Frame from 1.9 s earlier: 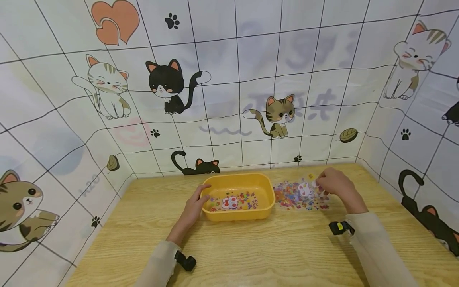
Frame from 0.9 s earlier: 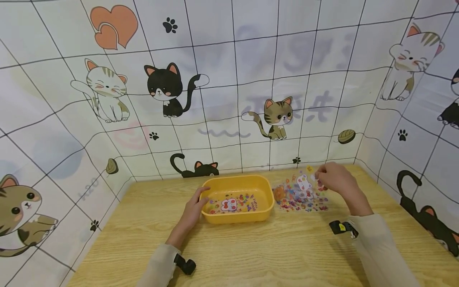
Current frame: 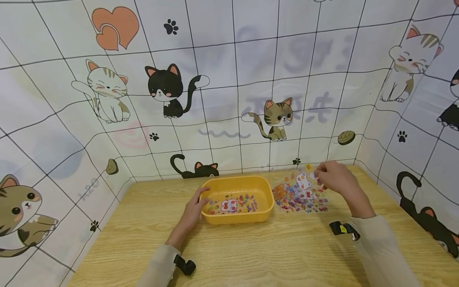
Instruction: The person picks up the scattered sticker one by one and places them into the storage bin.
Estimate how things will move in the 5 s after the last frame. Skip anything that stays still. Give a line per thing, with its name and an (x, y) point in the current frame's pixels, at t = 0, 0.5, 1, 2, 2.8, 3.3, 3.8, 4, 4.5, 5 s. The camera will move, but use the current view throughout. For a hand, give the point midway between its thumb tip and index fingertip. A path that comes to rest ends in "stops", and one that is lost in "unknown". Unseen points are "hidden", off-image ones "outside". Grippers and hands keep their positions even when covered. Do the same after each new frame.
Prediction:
right hand: (317, 173) (315, 175) (315, 175) (314, 173) (313, 174) (311, 174) (311, 175) stops

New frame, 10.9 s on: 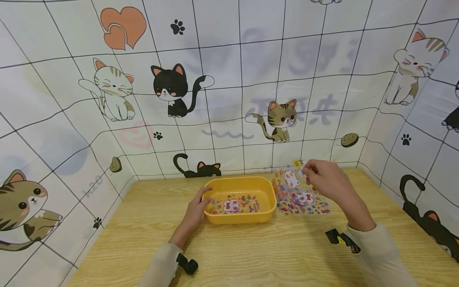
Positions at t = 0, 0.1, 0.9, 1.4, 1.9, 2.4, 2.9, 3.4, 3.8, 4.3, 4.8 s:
clear sticker sheet with white bunny and brown bear: (288, 182) (288, 182) (286, 183) (284, 185) (283, 186) (282, 184) (281, 183) (280, 184) (279, 185) stops
right hand: (306, 173) (306, 173) (304, 175) (301, 176) (299, 178) (298, 175) (296, 174) (296, 174) (293, 177) (287, 181) (287, 180)

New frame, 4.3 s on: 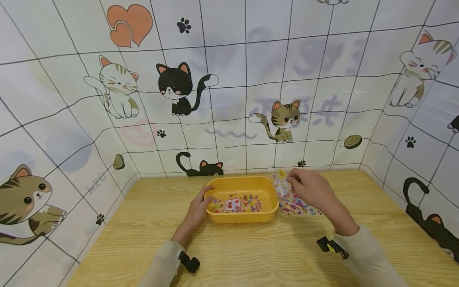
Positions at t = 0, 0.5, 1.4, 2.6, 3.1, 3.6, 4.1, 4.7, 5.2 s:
clear sticker sheet with white bunny and brown bear: (280, 188) (281, 188) (283, 184) (240, 195) (241, 196) (244, 201) (244, 201) (239, 200) (237, 204)
right hand: (290, 181) (290, 180) (290, 175) (258, 189) (261, 188) stops

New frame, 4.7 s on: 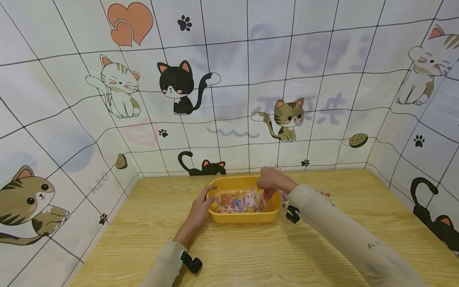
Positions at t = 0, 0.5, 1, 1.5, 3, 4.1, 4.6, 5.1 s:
right hand: (265, 187) (265, 189) (266, 192) (263, 191) (325, 198) (326, 195) (326, 201) (324, 200)

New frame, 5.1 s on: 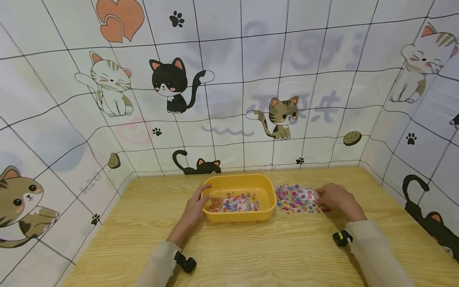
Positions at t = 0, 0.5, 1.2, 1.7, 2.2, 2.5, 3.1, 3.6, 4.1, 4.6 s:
clear sticker sheet with red-bowed white character: (301, 195) (301, 195) (301, 196) (303, 195) (305, 188) (310, 182) (314, 170) (308, 166) (298, 166) (289, 164)
right hand: (319, 198) (321, 197) (330, 190) (332, 188) (335, 179) (339, 171) (340, 161) (335, 158) (324, 159) (314, 156)

